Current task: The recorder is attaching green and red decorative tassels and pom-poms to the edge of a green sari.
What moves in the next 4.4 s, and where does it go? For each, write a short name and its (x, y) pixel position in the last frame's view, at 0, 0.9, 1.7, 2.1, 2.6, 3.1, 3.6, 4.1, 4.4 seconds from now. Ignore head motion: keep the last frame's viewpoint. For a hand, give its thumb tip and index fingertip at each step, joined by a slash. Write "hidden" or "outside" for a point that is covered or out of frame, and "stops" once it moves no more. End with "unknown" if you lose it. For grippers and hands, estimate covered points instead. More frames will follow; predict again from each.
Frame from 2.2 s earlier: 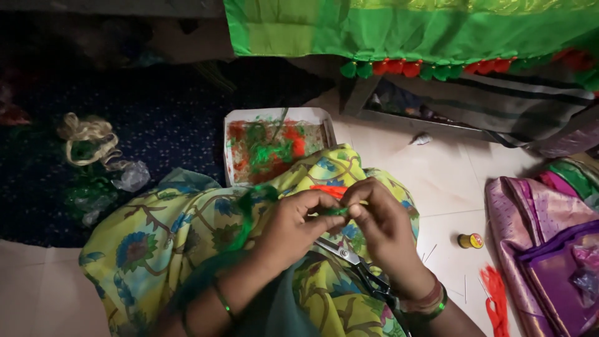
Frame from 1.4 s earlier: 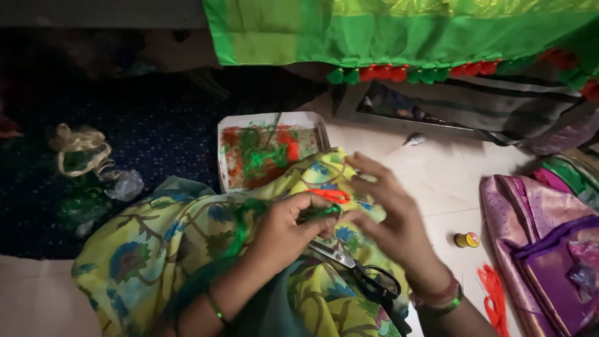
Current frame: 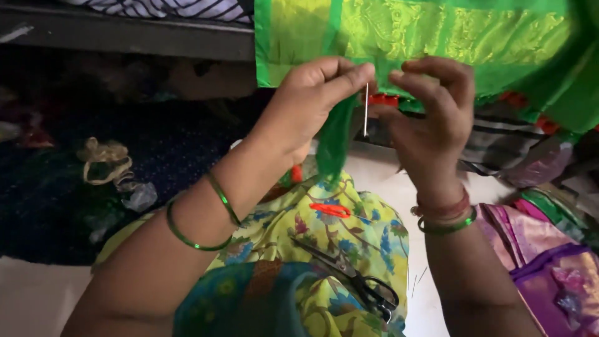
green thread bundle: (335, 136) (371, 113) (378, 141) (346, 188) (371, 221) (370, 231) (379, 238) (370, 243) (364, 241)
long silver needle: (366, 110) hidden hidden hidden (326, 181) hidden hidden hidden hidden
light blue comb: hidden hidden hidden hidden hidden hidden (404, 218) (404, 224) (427, 232)
left hand: (365, 74)/(372, 87) (368, 150)/(371, 153) (292, 188)/(297, 157) (378, 162)/(381, 155) (334, 193)/(342, 195) (334, 233)/(338, 231) (348, 248)/(342, 250) (334, 253)/(331, 252) (324, 250)/(321, 251)
right hand: (371, 104)/(390, 83) (402, 45)/(403, 46) (436, 46)/(428, 49) (387, 140)/(381, 135) (414, 238)/(409, 240) (384, 270)/(385, 262) (406, 250)/(410, 250) (405, 257)/(410, 258) (408, 262)/(413, 261)

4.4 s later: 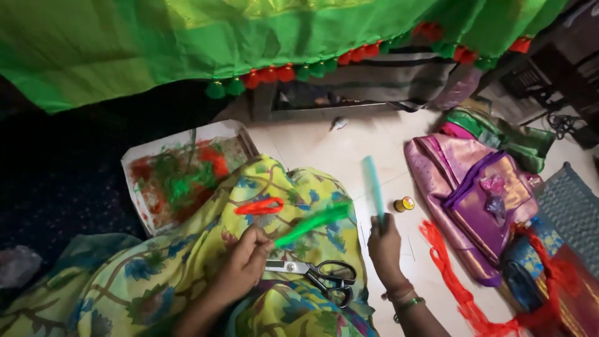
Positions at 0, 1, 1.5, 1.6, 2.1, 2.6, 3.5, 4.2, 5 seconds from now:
green thread bundle: (313, 224) (254, 227) (357, 121) (329, 145) hidden hidden (190, 154) outside (228, 146)
green and gold sari: (253, 37) (253, 37) (253, 37) (253, 37) (289, 17) (288, 18) (289, 11) (290, 13) (298, 13)
left hand: (272, 246)/(269, 248) (282, 234)/(271, 211) (216, 185)/(208, 186) (213, 157)/(207, 141) (209, 149)/(209, 139) (212, 152)/(209, 139) (191, 127)/(207, 121) (191, 122)/(215, 129) (216, 140)/(230, 140)
right hand: (364, 226)/(368, 224) (297, 224)/(290, 212) (487, 51)/(474, 40) (376, 98)/(365, 87) (250, 153)/(239, 151) (233, 155)/(230, 156) (214, 120)/(216, 115) unknown

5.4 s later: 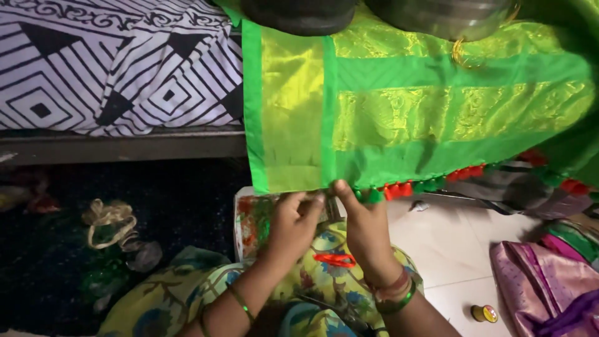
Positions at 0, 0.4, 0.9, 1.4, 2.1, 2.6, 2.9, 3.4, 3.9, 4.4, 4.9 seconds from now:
green thread bundle: (330, 195) (331, 213) (323, 222) (320, 217) (323, 217) (332, 194) (327, 190) hidden hidden hidden hidden
green and gold sari: (416, 110) (415, 104) (414, 104) (415, 104) (417, 103) (412, 100) (407, 96) (407, 97) (406, 96) (405, 95) (409, 100)
thin gold thread: hidden hidden hidden (451, 42) (418, 100) (352, 212) hidden hidden hidden hidden hidden
left hand: (323, 197)/(329, 198) (336, 189)/(338, 184) (338, 193)/(344, 194) (337, 191)/(341, 183) (339, 189)/(342, 191) (328, 181)/(336, 185) (325, 177)/(332, 180) (325, 173)/(329, 175) (316, 171)/(321, 172) (327, 181)/(333, 185) (332, 186)/(338, 188)
right hand: (338, 184)/(335, 182) (345, 186)/(338, 179) (341, 201)/(332, 200) (470, 77)/(460, 60) (371, 172)/(366, 165) (373, 236)/(369, 224) (397, 239)/(390, 228) (390, 249)/(382, 240) (434, 270)/(430, 267) (478, 243)/(467, 242) (341, 238)/(323, 202)

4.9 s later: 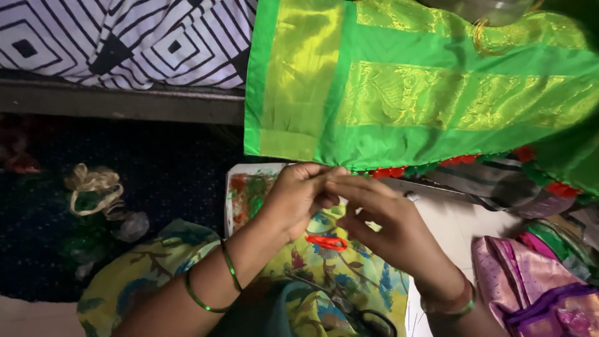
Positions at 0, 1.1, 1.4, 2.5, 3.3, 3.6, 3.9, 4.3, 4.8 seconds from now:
green thread bundle: hidden (319, 212) hidden hidden (349, 200) (355, 194) (360, 188) (368, 179) (350, 200)
green and gold sari: (427, 90) (453, 85) (461, 85) (458, 94) (454, 97) (462, 96) (470, 93) (455, 97) (448, 94)
left hand: (338, 173)/(344, 176) (353, 183)/(348, 183) (345, 177)/(345, 175) (341, 183)/(337, 175) (343, 189)/(341, 183) (345, 184)/(342, 177) (341, 184)/(340, 177) (352, 184)/(349, 179) (342, 170)/(337, 171)
right hand: (345, 225)/(331, 187) (370, 177)/(363, 168) (348, 168)/(329, 163) (375, 201)/(366, 196) (377, 193)/(372, 184) (359, 180)/(351, 169) (353, 163)/(335, 152) (368, 176)/(366, 178) (358, 173)/(354, 175)

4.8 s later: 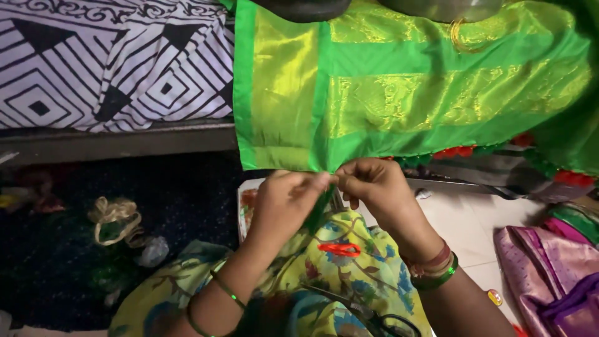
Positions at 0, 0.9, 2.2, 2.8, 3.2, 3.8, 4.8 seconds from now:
green thread bundle: (319, 208) hidden (326, 203) (331, 194) stops
left hand: (320, 178)/(318, 179) (334, 190)/(329, 186) (337, 207)/(335, 197) (311, 180)/(319, 168) (310, 184)/(321, 172) (298, 166)/(293, 167) (316, 175)/(311, 177)
right hand: (338, 180)/(335, 182) (351, 188)/(345, 180) (339, 197)/(339, 197) (351, 182)/(352, 179) (350, 185)/(349, 179) (373, 185)/(354, 174) (359, 188)/(340, 178)

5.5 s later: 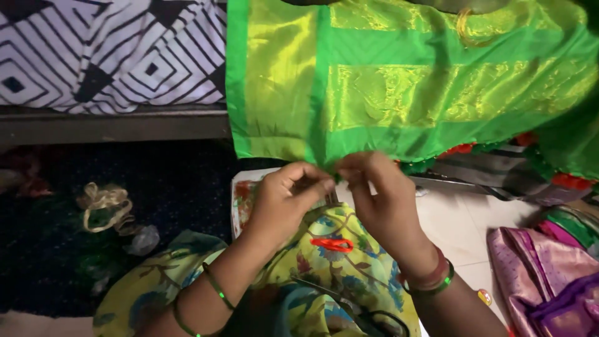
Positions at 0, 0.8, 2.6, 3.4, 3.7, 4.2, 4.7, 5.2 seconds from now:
green thread bundle: (323, 192) (314, 207) hidden hidden (306, 184) (304, 205) (303, 188) (303, 207)
black-handled scissors: (358, 309) (358, 309) hidden (376, 233) (414, 239) (439, 220) (438, 215) (402, 199)
thin gold thread: (333, 183) (336, 187) (315, 163) (305, 173) hidden hidden hidden hidden
left hand: (329, 187)/(328, 183) (329, 189)/(326, 185) (311, 173)/(309, 171) (292, 182)/(289, 184) (309, 157)/(311, 151) (336, 167)/(337, 171) (318, 156)/(322, 160) (313, 180)/(322, 182)
right hand: (345, 175)/(343, 161) (341, 199)/(337, 180) unknown

